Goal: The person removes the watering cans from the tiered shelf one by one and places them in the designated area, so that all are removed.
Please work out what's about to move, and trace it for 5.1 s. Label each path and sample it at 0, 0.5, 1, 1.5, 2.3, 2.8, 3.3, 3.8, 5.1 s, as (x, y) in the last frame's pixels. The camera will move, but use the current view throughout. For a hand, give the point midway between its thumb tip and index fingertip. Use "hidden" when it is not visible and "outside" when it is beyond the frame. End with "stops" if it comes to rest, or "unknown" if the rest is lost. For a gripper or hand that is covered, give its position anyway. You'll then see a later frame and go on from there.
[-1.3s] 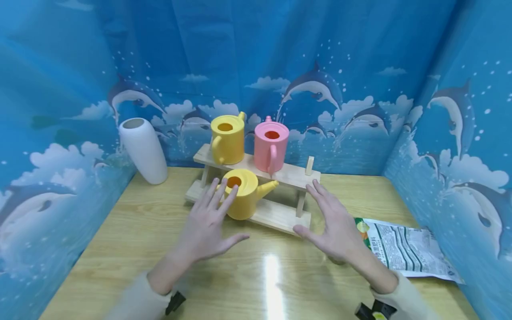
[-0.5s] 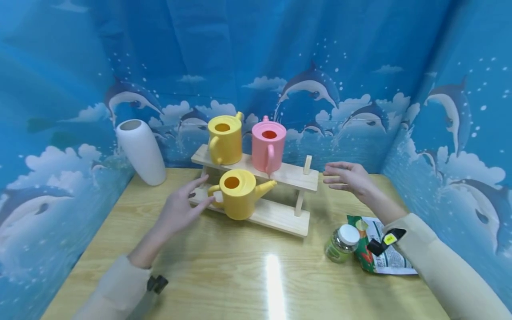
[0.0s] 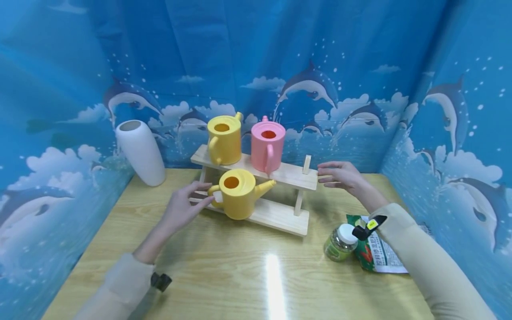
yellow watering can: (238, 195) (238, 194) (233, 196) (199, 201) (122, 202) (117, 204) (113, 204) (109, 204) (109, 204)
left hand: (211, 192) (212, 191) (207, 196) (172, 206) (98, 219) (93, 220) (89, 218) (112, 185) (212, 148)

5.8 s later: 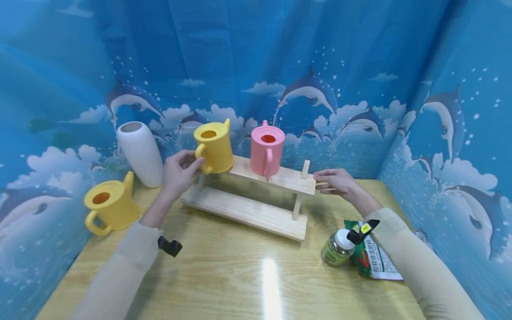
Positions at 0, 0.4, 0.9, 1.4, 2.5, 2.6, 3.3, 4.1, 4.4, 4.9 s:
yellow watering can: (214, 148) (185, 154) (157, 179) (157, 190) (162, 184) stops
left hand: (201, 156) (172, 169) (144, 196) (144, 205) (151, 192) (148, 187) (213, 166) (269, 162) (271, 162) (260, 163)

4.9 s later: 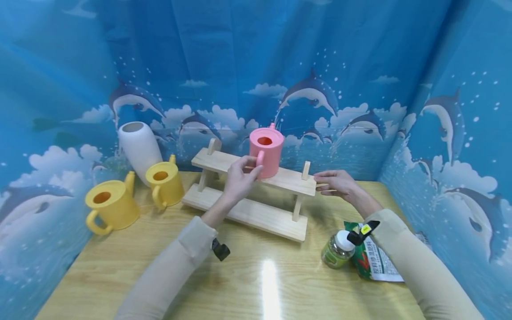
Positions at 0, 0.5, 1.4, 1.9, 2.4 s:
pink watering can: (266, 152) (245, 159) (167, 202) (166, 220) (166, 219)
left hand: (262, 164) (235, 173) (154, 222) (150, 241) (150, 238)

